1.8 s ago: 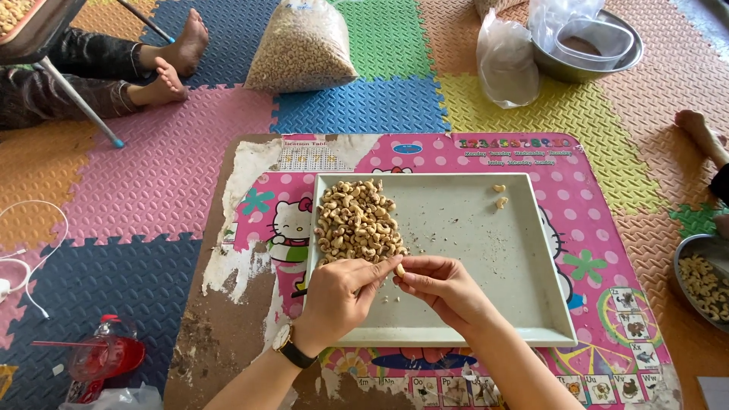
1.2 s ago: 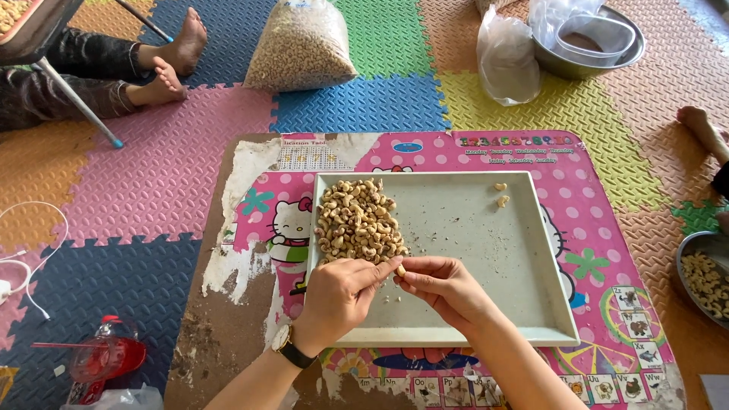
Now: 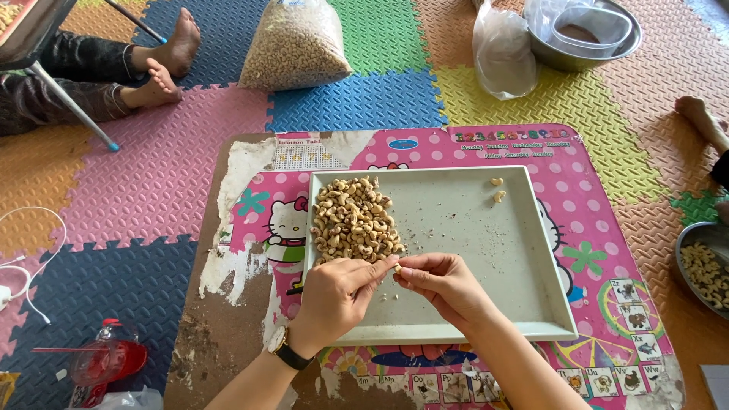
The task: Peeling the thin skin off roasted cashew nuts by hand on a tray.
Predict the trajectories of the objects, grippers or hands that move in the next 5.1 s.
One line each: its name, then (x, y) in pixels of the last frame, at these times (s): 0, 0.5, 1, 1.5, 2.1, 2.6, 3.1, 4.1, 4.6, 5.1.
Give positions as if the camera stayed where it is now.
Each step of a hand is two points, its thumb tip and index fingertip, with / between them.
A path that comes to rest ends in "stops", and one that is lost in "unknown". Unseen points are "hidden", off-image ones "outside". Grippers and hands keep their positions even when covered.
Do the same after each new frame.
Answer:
cashew nut: (398, 268) (396, 270) (396, 268) (397, 267) (396, 272) (396, 270) (398, 267) (397, 266) (438, 249) (480, 231)
left hand: (376, 281)/(399, 256) (373, 281)/(396, 260) (368, 282)/(396, 256) (378, 280)/(398, 256) (377, 282)/(398, 261) (374, 282)/(397, 259) (376, 280)/(398, 255) (385, 277)/(390, 251) (367, 261)/(371, 244) (360, 263)/(367, 244)
right hand: (408, 272)/(402, 264) (407, 278)/(404, 269) (406, 276)/(401, 267) (409, 273)/(402, 267) (407, 278)/(402, 270) (408, 276)/(403, 271) (409, 274)/(403, 269) (412, 265)/(398, 259) (471, 222)/(468, 207) (378, 218)/(375, 210)

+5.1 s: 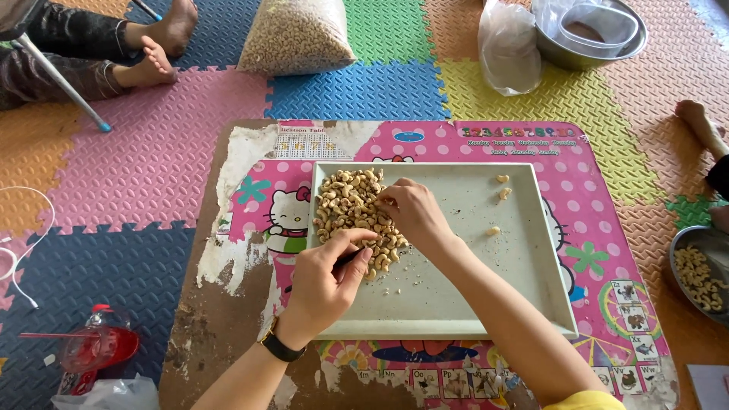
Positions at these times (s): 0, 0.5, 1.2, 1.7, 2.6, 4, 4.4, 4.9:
small black peeling knife: (339, 263) (351, 270) (347, 279) (346, 279) (336, 269) (342, 276) stops
cashew nut: hidden (400, 249) (402, 262) stops
left hand: (368, 256)/(376, 237) (381, 271)/(391, 233) (387, 276)/(404, 241) (386, 276)/(405, 241) (379, 268)/(400, 253) (381, 271)/(401, 238) (382, 272)/(400, 240) (376, 267)/(397, 241)
right hand: (383, 209)/(381, 200) (413, 255)/(399, 248) (414, 260)/(402, 256) stops

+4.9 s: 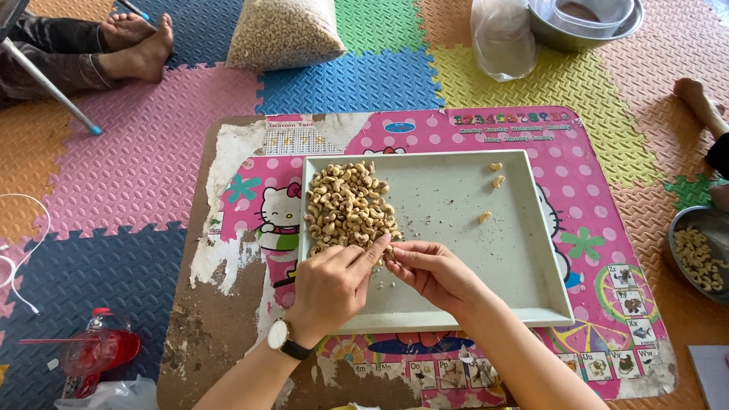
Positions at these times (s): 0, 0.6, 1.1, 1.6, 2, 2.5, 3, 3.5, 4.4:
cashew nut: (388, 254) (403, 242) (395, 250) (395, 249) (394, 251) (392, 249) (391, 253) stops
right hand: (401, 253)/(389, 248) (415, 247)/(410, 235) (406, 254)/(396, 242) (407, 252)/(398, 241) (406, 253)/(398, 244) (407, 253)/(395, 241) (403, 259)/(391, 243) stops

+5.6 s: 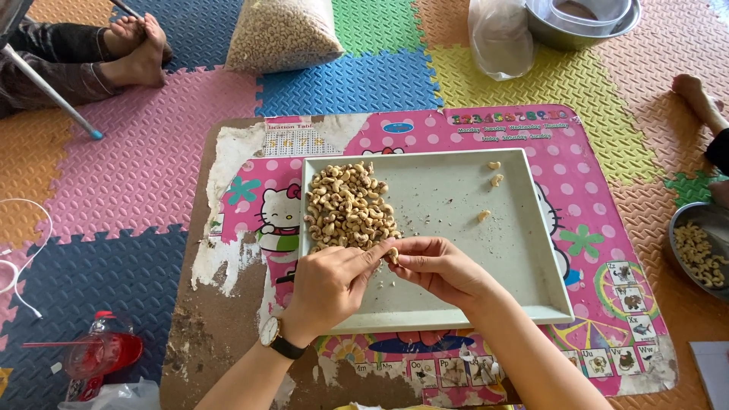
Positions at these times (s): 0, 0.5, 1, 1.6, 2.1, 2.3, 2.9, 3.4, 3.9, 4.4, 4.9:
small black peeling knife: (333, 268) (331, 266) (338, 273) (329, 271) (330, 270) (331, 270) (326, 270) (325, 271) (314, 272) (325, 284) (325, 271)
cashew nut: (393, 256) (393, 251) (392, 249) (390, 251) (389, 253) (389, 254) (392, 252) (393, 247) (432, 235) (471, 223) (471, 223)
left hand: (368, 265)/(392, 238) (366, 259)/(385, 234) (374, 266)/(390, 232) (367, 260)/(385, 234) (368, 262)/(385, 236) (367, 265)/(387, 233) (366, 263)/(387, 243) (368, 257)/(374, 236) (357, 266)/(349, 266) (370, 288)/(362, 285) (363, 257)/(379, 241)
right hand: (406, 260)/(390, 246) (406, 256)/(393, 238) (404, 257)/(396, 238) (398, 262)/(395, 242) (397, 263)/(393, 244) (401, 259)/(392, 240) (402, 253)/(394, 239) (394, 252)/(390, 245) (470, 218)/(473, 212) (356, 200)/(348, 190) (390, 223)/(381, 211)

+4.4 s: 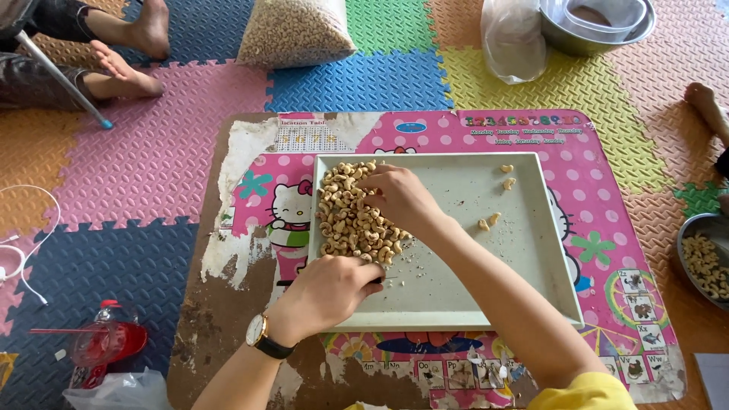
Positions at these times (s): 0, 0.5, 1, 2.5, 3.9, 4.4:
small black peeling knife: (333, 281) (335, 268) (342, 270) (349, 271) (341, 268) (340, 269)
cashew nut: hidden (392, 223) (395, 253) (398, 243) (398, 246) (395, 249)
left hand: (379, 286)/(370, 283) (374, 256)/(390, 239) (390, 261)/(403, 247) (382, 255)/(403, 234) (380, 258)/(402, 243) (379, 259)/(400, 247)
right hand: (365, 198)/(357, 188) (399, 222)/(390, 209) (403, 255)/(392, 233) (408, 255)/(399, 230) (397, 257)/(396, 236) (398, 259)/(396, 235)

